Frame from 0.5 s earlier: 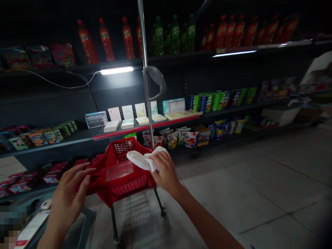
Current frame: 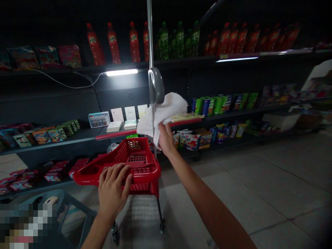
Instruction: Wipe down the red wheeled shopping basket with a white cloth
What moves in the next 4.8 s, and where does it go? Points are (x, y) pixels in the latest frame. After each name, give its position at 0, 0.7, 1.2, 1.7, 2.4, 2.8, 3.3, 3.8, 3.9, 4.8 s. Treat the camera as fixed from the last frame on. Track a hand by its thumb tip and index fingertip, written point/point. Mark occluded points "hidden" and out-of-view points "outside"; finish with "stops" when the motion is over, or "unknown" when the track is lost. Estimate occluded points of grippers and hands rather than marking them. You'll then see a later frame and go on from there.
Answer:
red wheeled shopping basket: (127, 166) (124, 168) (124, 166) (128, 165) (126, 169) (124, 168) (125, 169) (134, 166) (134, 165) (138, 166)
white cloth: (161, 116) (142, 155) (140, 174) (134, 172) (159, 159) (157, 158) (137, 164) (162, 162) (170, 159) (143, 176)
left hand: (129, 177)/(130, 167) (115, 175)/(118, 165) (105, 174)/(112, 166) (138, 185)/(139, 175) (104, 171)/(96, 172) (98, 168)/(89, 168) (103, 170)/(94, 173) (116, 170)/(105, 169) (118, 170)/(107, 169) (120, 170)/(109, 170)
right hand: (162, 121)/(160, 114) (144, 159)/(146, 151) (145, 171)/(143, 165) (131, 183)/(127, 172) (163, 162)/(159, 155) (161, 158)/(160, 150) (136, 172)/(134, 160) (161, 162)/(156, 158) (169, 159)/(164, 156) (146, 170)/(140, 164)

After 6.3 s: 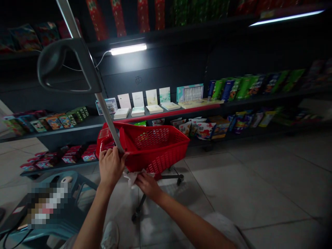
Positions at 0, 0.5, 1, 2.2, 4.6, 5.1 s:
red wheeled shopping basket: (147, 149) (146, 151) (145, 151) (142, 155) (145, 153) (146, 153)
white cloth: (134, 178) (145, 158) (148, 183) (168, 159) hidden (191, 158)
right hand: (137, 184)/(134, 183) (148, 166)/(143, 163) (151, 178)/(148, 177) (170, 156)/(172, 151) unknown

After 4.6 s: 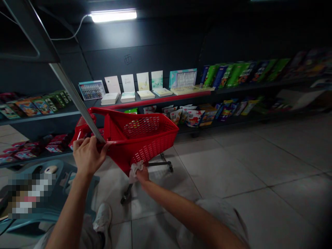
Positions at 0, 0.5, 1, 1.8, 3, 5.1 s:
white cloth: hidden (179, 143) (147, 164) (179, 133) (175, 139) hidden
left hand: (106, 144)/(99, 144) (106, 144)/(99, 144) (107, 144)/(99, 143) (100, 139)/(95, 136) (137, 158)/(134, 152) (147, 168)/(141, 164)

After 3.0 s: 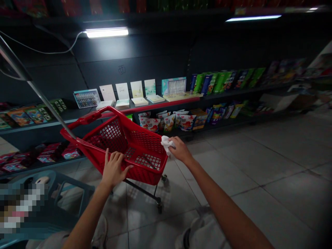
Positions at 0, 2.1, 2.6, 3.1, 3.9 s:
red wheeled shopping basket: (123, 147) (120, 146) (116, 146) (118, 147) (119, 154)
white cloth: (167, 144) hidden (148, 185) (149, 184) (156, 148)
left hand: (130, 164)/(128, 159) (140, 174)/(135, 171) (135, 175)/(131, 171) (133, 170)/(131, 169) (127, 180)/(126, 183)

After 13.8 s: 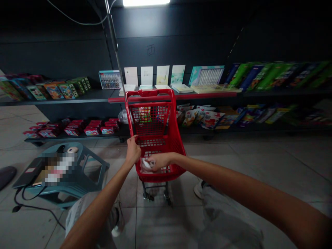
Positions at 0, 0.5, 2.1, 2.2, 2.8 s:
white cloth: (147, 166) (170, 166) (165, 144) (171, 132) (191, 121)
left hand: (137, 146)/(138, 136) (138, 149)/(139, 136) (136, 142)/(140, 136) (155, 155)/(158, 149) (161, 163)/(159, 164)
right hand: (154, 171)/(150, 171) (176, 166)/(172, 167) (171, 142)/(168, 143) (177, 130)/(173, 131) (198, 129)/(199, 119)

